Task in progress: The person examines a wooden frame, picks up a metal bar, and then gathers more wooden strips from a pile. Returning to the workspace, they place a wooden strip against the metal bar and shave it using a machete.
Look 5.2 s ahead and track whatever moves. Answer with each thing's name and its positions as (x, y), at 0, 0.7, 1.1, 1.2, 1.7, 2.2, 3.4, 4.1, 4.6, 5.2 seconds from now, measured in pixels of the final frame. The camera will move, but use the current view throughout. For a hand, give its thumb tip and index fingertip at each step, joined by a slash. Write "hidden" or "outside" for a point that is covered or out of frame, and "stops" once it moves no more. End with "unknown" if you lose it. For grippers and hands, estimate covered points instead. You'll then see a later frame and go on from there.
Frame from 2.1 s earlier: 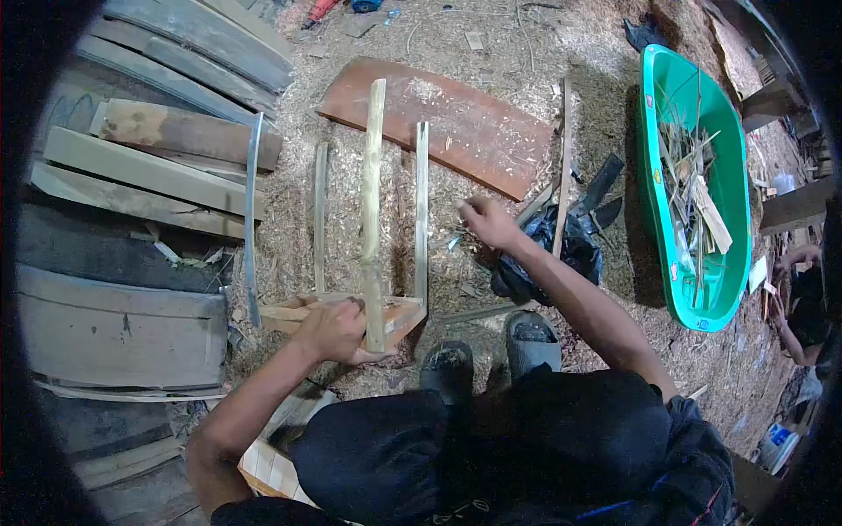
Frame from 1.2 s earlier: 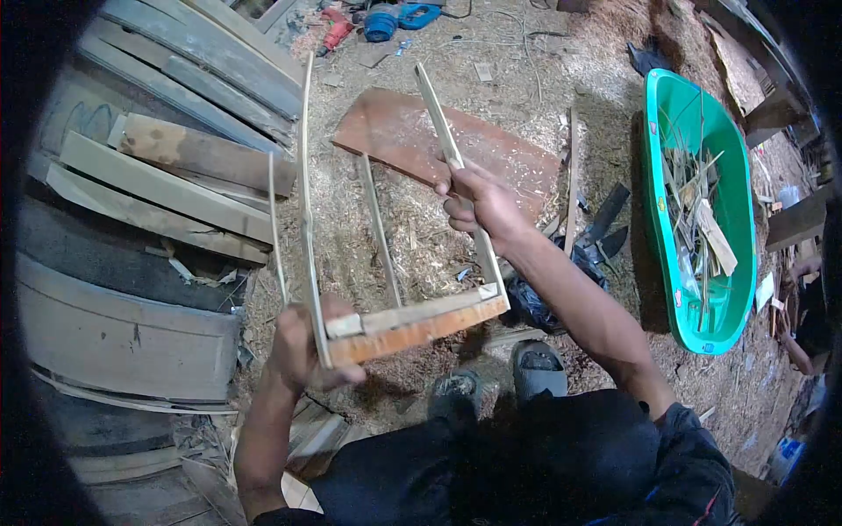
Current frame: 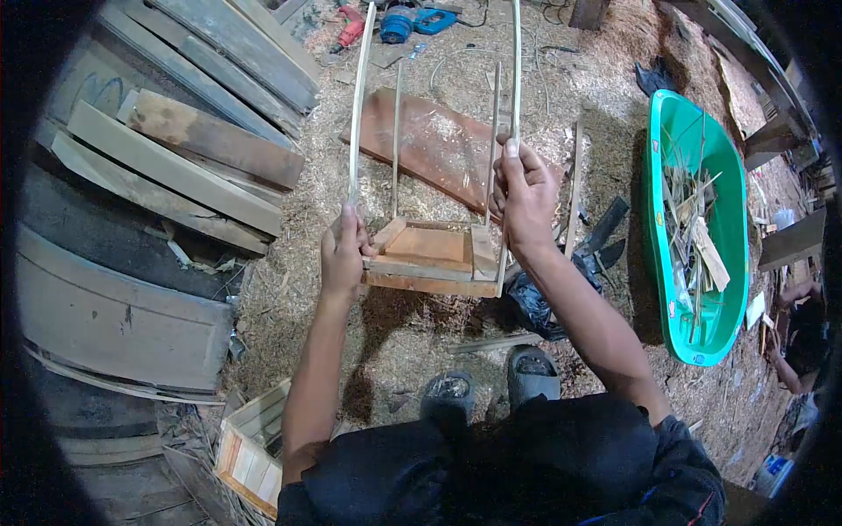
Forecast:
wooden frame with four legs: (429, 245) (431, 242) (428, 226) (426, 205) (446, 164) (449, 166) (387, 214) (373, 299) (392, 298) (398, 304)
left hand: (344, 205)/(363, 228) (342, 205)/(359, 225) (326, 220)/(354, 232) (331, 212)/(358, 220) (408, 214)/(409, 204) (406, 214)/(407, 202) (246, 178)/(298, 185) (319, 145)/(299, 147) (468, 138)/(472, 152) (464, 150)/(475, 172)
right hand: (507, 147)/(494, 148) (503, 167)/(487, 171) (497, 174)/(483, 195) (501, 156)/(488, 171) (501, 184)/(503, 191) (503, 198)/(506, 195) (493, 136)/(489, 129) (452, 208)/(429, 221) (530, 208)/(524, 218) (497, 214)/(499, 194)

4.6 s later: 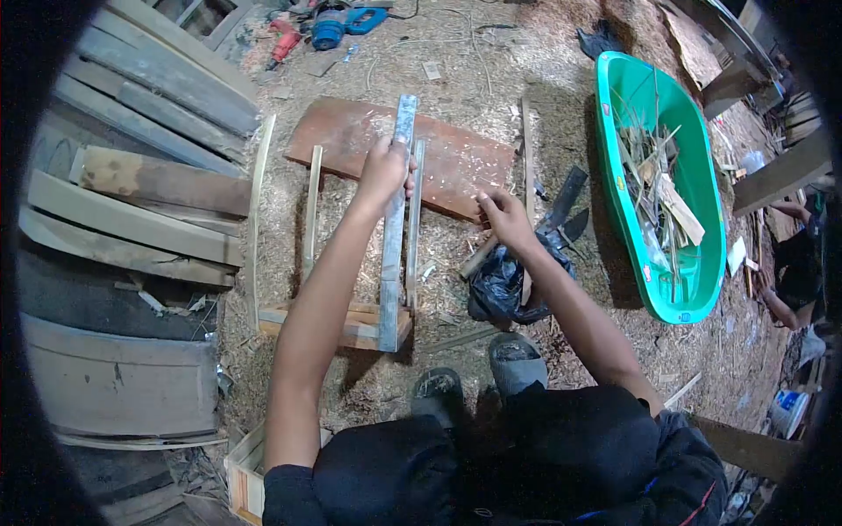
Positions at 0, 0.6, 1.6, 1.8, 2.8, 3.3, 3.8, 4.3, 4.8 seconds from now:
wooden frame with four legs: (353, 313) (358, 319) (361, 322) (360, 323) (361, 325) stops
long brown wooden strip: (529, 195) (529, 195) (529, 195) (529, 195) (529, 195) (529, 201) (505, 167) (489, 146) (456, 243)
left hand: (402, 137)/(409, 150) (397, 150)/(413, 170) (396, 160)/(413, 179) (396, 170)/(411, 196) (398, 178)/(413, 204) (403, 176)/(412, 187) (403, 177)/(409, 184) (396, 186)/(403, 187) (388, 180)/(398, 183)
right hand: (480, 195)/(476, 206) (447, 207)/(446, 187) (443, 221)/(431, 185) (436, 204)/(439, 180) (452, 178)/(458, 180) (522, 189)/(531, 182) (502, 147)/(489, 156) (475, 146)/(456, 148) (449, 190)/(432, 207)

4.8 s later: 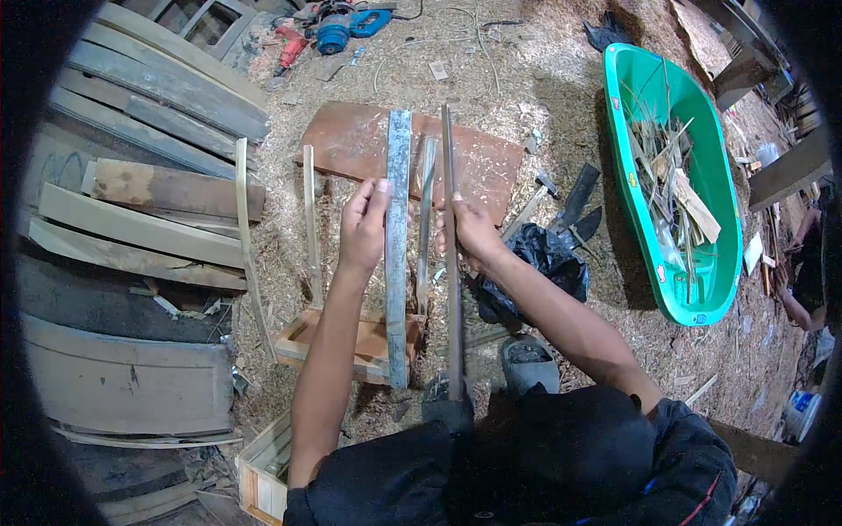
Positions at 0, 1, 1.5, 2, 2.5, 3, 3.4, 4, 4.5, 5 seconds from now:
wooden frame with four legs: (368, 335) (363, 339) (355, 352) (362, 348) (358, 350) (356, 346) (357, 347) (350, 353) (349, 326) (324, 270)
long brown wooden strip: (451, 250) (445, 253) (405, 194) (337, 183) (419, 62) (386, 122) (444, 170) (449, 175) (432, 121) (442, 154)
left hand: (389, 186)/(399, 188) (398, 190)/(388, 144) (426, 186)/(382, 127) (402, 173)/(402, 159) (403, 168)/(395, 153) (382, 177)/(392, 178) (392, 196)/(404, 202) (365, 232)/(375, 200) (255, 261)/(270, 230) (393, 306)/(387, 275)
right hand: (454, 192)/(438, 210) (458, 162)/(442, 176) (465, 145)/(444, 152) (431, 173)/(441, 127) (454, 118)/(443, 100) (444, 140)/(417, 139) (446, 195)/(443, 178) (488, 117)/(475, 120) (461, 57)/(443, 65) (458, 74)/(441, 80)

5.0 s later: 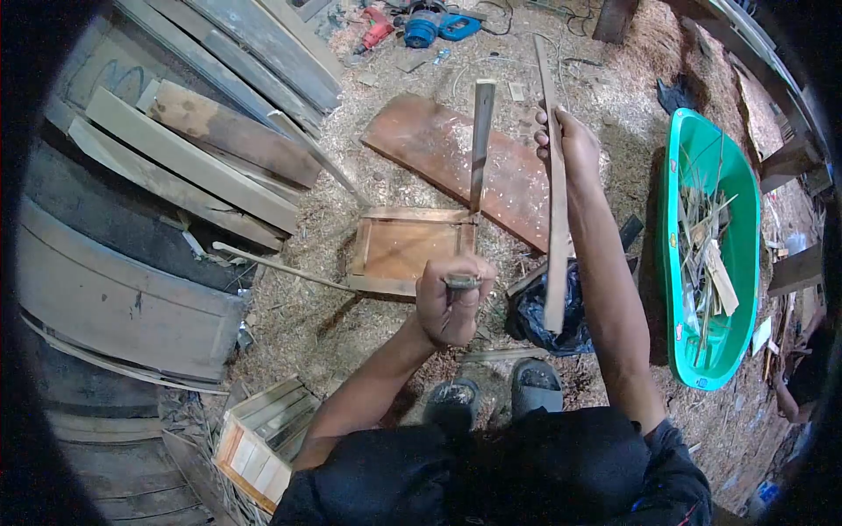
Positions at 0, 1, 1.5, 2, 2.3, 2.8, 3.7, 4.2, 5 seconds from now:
long brown wooden strip: (556, 178) (490, 137) (482, 144) (482, 146) (483, 146) (563, 164) (509, 220) (521, 229) (494, 172)
left hand: (476, 298)/(472, 270) (485, 314)/(486, 293) (480, 312)/(483, 299) (487, 314)/(497, 284) (490, 324)/(499, 287) (467, 325)/(499, 283) (473, 209)/(463, 194) (493, 215)/(495, 201) (452, 140)/(465, 147)
right hand: (558, 106)/(540, 106) (493, 37)/(472, 56) (487, 41)/(468, 53) (481, 43)/(466, 56) (479, 47)/(463, 59) (544, 87)/(531, 76) (514, 192)/(508, 189) (528, 227)/(541, 213) (680, 193)/(682, 169)

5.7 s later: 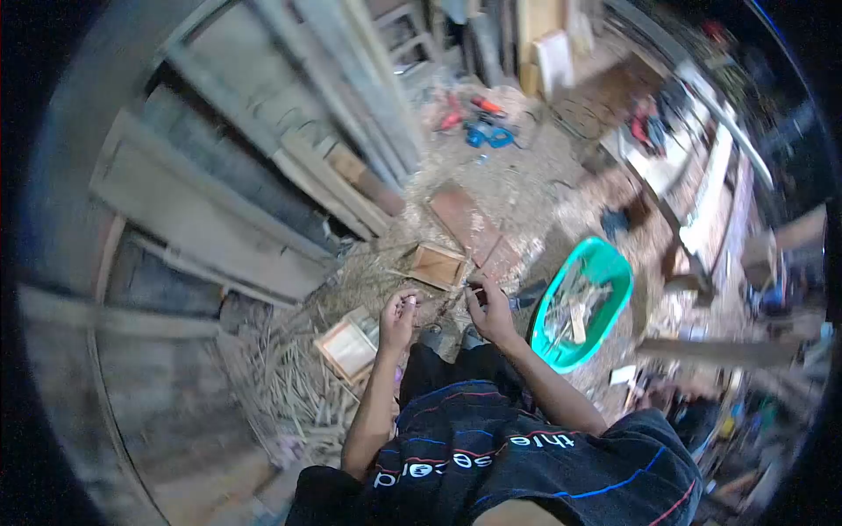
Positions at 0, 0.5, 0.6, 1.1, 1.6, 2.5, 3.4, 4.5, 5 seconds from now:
left hand: (413, 299)/(417, 294) (350, 408)/(350, 402) (343, 428)/(342, 422) (331, 499)/(326, 496) (343, 510)/(343, 504) (315, 488)/(318, 485) (303, 493)/(306, 492) (307, 427)/(309, 427) (281, 391)/(275, 394)
right hand: (470, 292)/(471, 281) (365, 377)/(361, 367) (354, 391)/(351, 382) (321, 454)/(316, 447) (321, 462)/(314, 456) (296, 439)/(289, 433) (263, 453)/(256, 446) (297, 408)/(287, 405) (278, 367)/(267, 356)

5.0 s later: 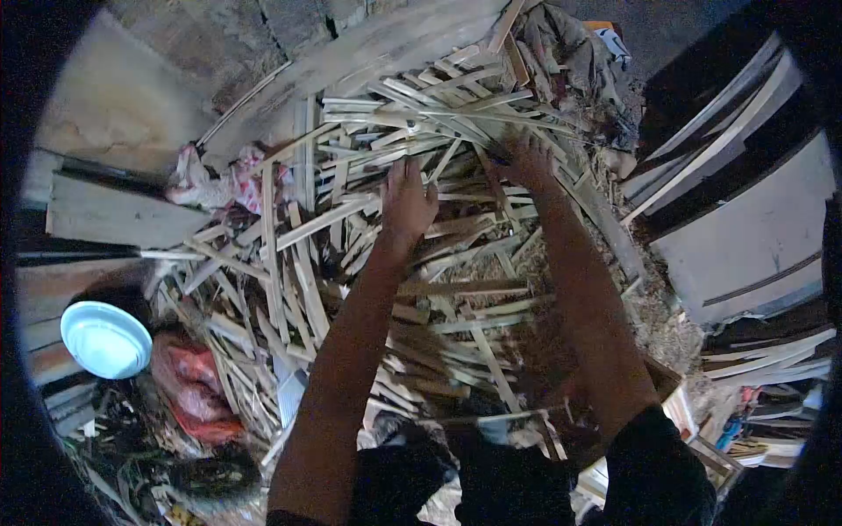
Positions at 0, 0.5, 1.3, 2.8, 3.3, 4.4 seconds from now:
bunch of pale wooden strips: hidden hidden (336, 196) (331, 169) (344, 177) (382, 229)
bunch of thin wooden strips: hidden (449, 157) (396, 185) (426, 156) (439, 190) (439, 190)
left hand: (434, 185)/(416, 160) (412, 183)/(397, 167) (347, 190)/(349, 184) (337, 183)/(356, 165) (347, 194)/(357, 188) (402, 238)/(387, 230)
right hand: (493, 162)/(523, 128) (454, 184)/(460, 162) (399, 204)/(396, 196) (444, 178)/(462, 159) (490, 164)/(520, 150) (487, 229)/(503, 180)

